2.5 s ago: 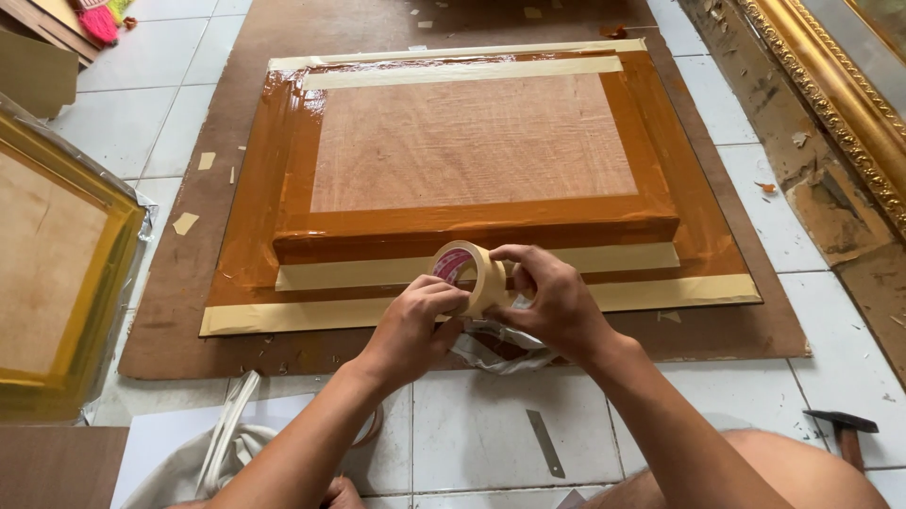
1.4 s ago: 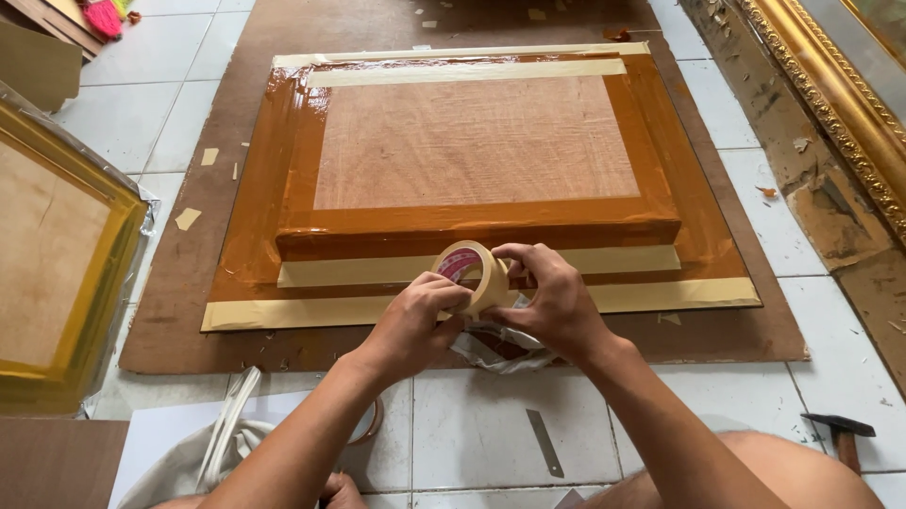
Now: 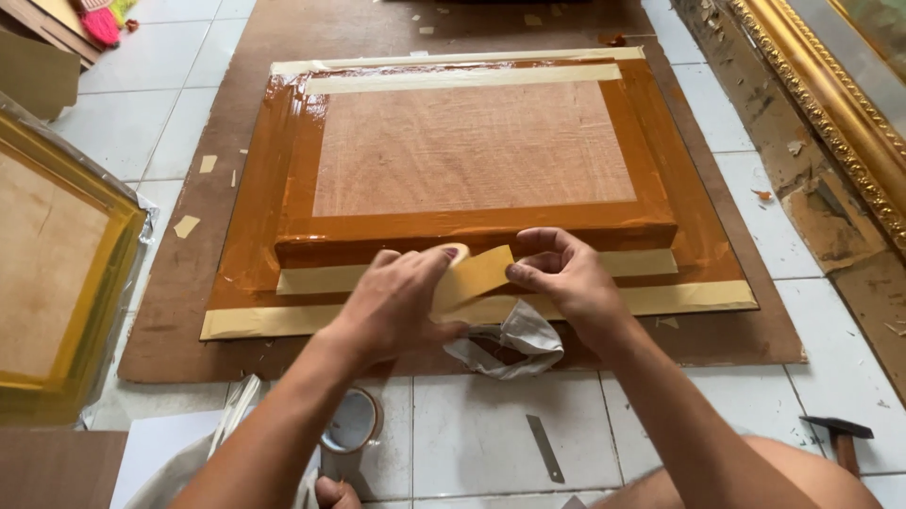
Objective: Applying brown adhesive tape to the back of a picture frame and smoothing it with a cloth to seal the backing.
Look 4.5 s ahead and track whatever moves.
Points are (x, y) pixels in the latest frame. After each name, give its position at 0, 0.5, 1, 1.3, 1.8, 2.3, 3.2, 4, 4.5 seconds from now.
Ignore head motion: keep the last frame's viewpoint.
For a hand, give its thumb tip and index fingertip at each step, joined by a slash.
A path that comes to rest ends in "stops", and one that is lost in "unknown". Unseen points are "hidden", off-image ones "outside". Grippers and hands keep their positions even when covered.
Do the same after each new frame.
tan paper tape roll with pink core: (450, 279) (313, 231) (311, 208) (291, 180) (299, 195) (289, 201) (258, 187) (279, 203) (280, 207)
left hand: (448, 311)/(450, 266) (312, 230)/(300, 192) (296, 199)/(296, 176) (259, 187)/(267, 153) (321, 178)/(270, 171) (317, 189)/(260, 175) (295, 180)/(233, 163) (311, 203)/(252, 177) (313, 210)/(256, 178)
right hand: (507, 270)/(516, 235) (673, 187)/(683, 181) (676, 191)/(685, 188) (659, 188)/(670, 182) (663, 202)/(679, 192) (662, 200)/(681, 188) (670, 178)/(677, 176) (662, 200)/(682, 189) (660, 202)/(684, 190)

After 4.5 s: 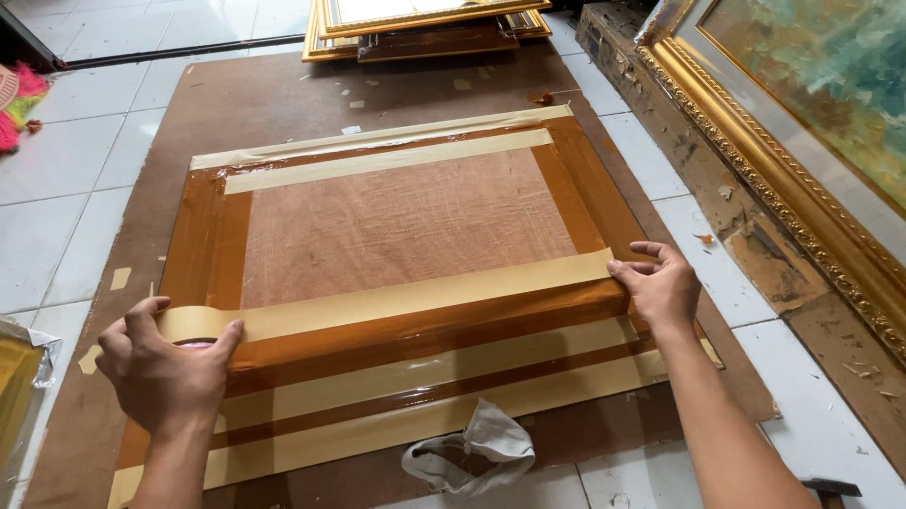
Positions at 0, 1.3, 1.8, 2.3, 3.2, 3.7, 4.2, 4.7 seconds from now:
tan paper tape roll with pink core: (193, 331) (191, 332) (157, 350) (93, 333) (139, 336) (155, 341) (153, 345) (132, 369)
left hand: (235, 325)/(158, 303) (231, 323)/(161, 308) (182, 346)/(149, 330) (145, 312)/(65, 306) (179, 327)/(104, 315) (191, 336)/(121, 321) (194, 337)/(127, 323) (114, 337)/(38, 306)
right hand: (614, 267)/(635, 251) (600, 280)/(617, 256) (578, 294)/(601, 248) (583, 298)/(608, 254) (585, 294)/(609, 252) (585, 293)/(611, 251) (389, 335)/(416, 283) (428, 355)/(439, 309)

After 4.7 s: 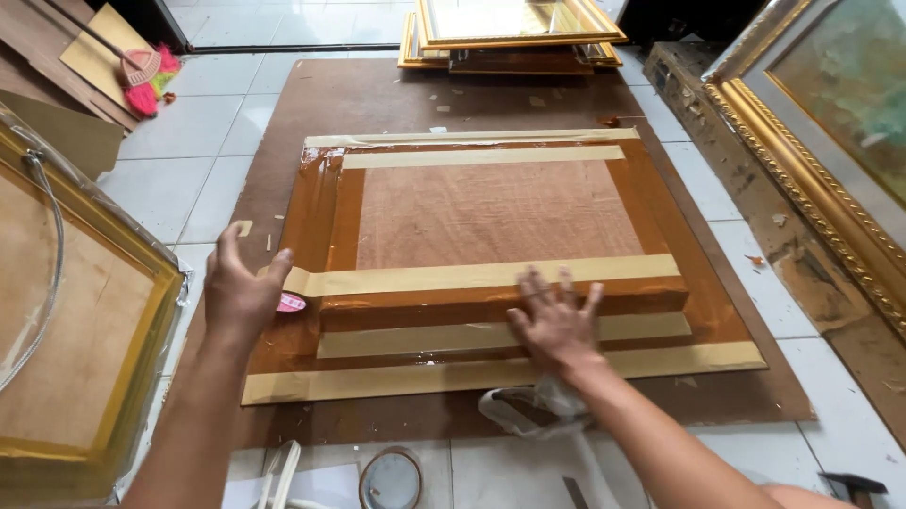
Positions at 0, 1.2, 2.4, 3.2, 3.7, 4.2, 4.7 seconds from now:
light grey cloth rag: (538, 407) (592, 296) (632, 319) (348, 263) (379, 263) (628, 276) (616, 355)
left hand: (291, 255)/(240, 224) (430, 321)/(407, 296) (385, 313)/(356, 294) (306, 329)/(272, 319) (322, 328)/(291, 318) (353, 324)/(329, 312) (480, 437)/(483, 419)
right hand: (508, 314)/(517, 279) (539, 286)/(564, 275) (647, 273)/(663, 254) (342, 323)/(323, 278) (343, 315)/(355, 273) (619, 269)/(641, 243) (618, 399)/(613, 385)

